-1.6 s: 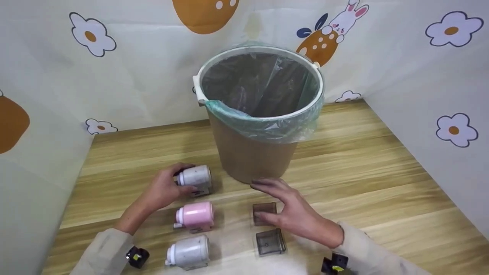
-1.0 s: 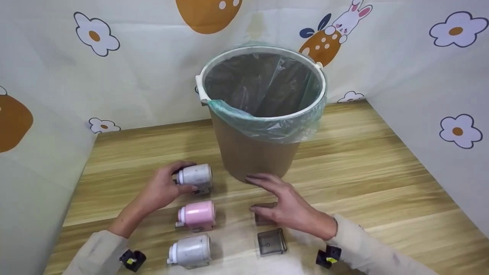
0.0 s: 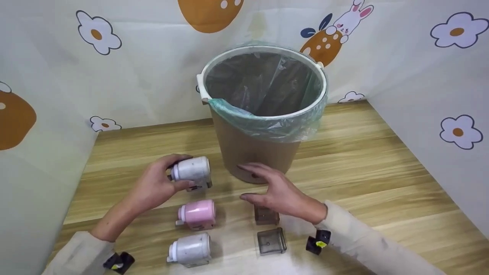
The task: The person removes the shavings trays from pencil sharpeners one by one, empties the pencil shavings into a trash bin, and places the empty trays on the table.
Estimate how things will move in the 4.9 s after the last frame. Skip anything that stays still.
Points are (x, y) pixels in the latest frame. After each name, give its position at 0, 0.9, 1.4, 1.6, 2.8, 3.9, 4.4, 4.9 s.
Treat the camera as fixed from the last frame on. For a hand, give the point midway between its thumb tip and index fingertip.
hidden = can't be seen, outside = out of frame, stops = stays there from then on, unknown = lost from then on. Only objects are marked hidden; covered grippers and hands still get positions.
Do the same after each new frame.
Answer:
right hand: (236, 184) (221, 178) (211, 178) (207, 178) (201, 182) (206, 185) (207, 186) (212, 186)

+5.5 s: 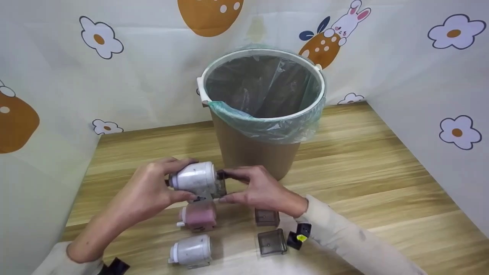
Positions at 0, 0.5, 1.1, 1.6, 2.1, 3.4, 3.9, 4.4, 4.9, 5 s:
clear gray shavings tray: (218, 185) (228, 180) (232, 179) (236, 182) (242, 182) (252, 186) (257, 179) (262, 166) (267, 151) (269, 147)
right hand: (219, 188) (235, 183) (239, 182) (243, 184) (249, 184) (258, 191) (264, 183) (270, 170) (275, 156) (276, 152)

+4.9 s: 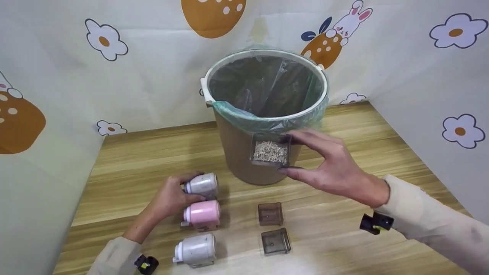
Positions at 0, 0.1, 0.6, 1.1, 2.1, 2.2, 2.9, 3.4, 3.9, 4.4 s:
clear gray shavings tray: (271, 150) (273, 146) (279, 124) (278, 98) (279, 73) (278, 71) (285, 78) (286, 82) (291, 82) (294, 81)
right hand: (278, 155) (279, 151) (286, 132) (286, 107) (283, 78) (283, 76) (286, 79) (288, 81) (288, 83) (294, 79)

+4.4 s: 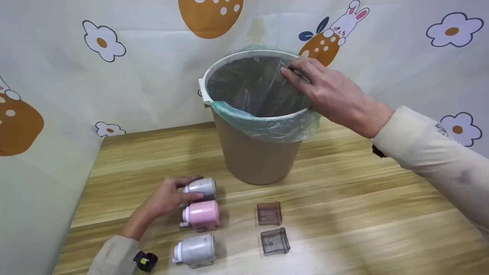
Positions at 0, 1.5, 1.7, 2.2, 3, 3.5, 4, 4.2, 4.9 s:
clear gray shavings tray: (292, 81) (296, 82) (298, 80) (299, 80) (300, 82) (300, 92) (298, 107) (296, 116) (288, 138)
right hand: (291, 79) (308, 79) (310, 80) (306, 84) (303, 86) (300, 95) (300, 112) (299, 121) (292, 143)

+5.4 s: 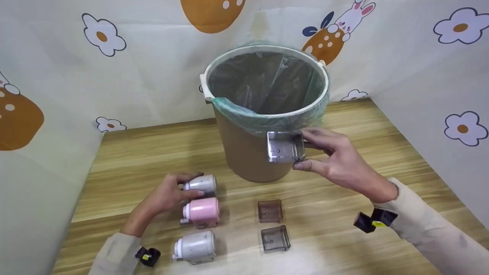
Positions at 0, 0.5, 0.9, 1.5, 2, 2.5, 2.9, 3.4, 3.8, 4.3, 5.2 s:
clear gray shavings tray: (286, 147) (282, 155) (280, 160) (277, 168) (275, 172) (269, 181) (268, 183) (269, 185) (268, 186) (269, 188) (268, 191)
right hand: (290, 150) (286, 159) (284, 165) (283, 171) (280, 176) (274, 184) (272, 187) (272, 188) (271, 189) (273, 192) (270, 194)

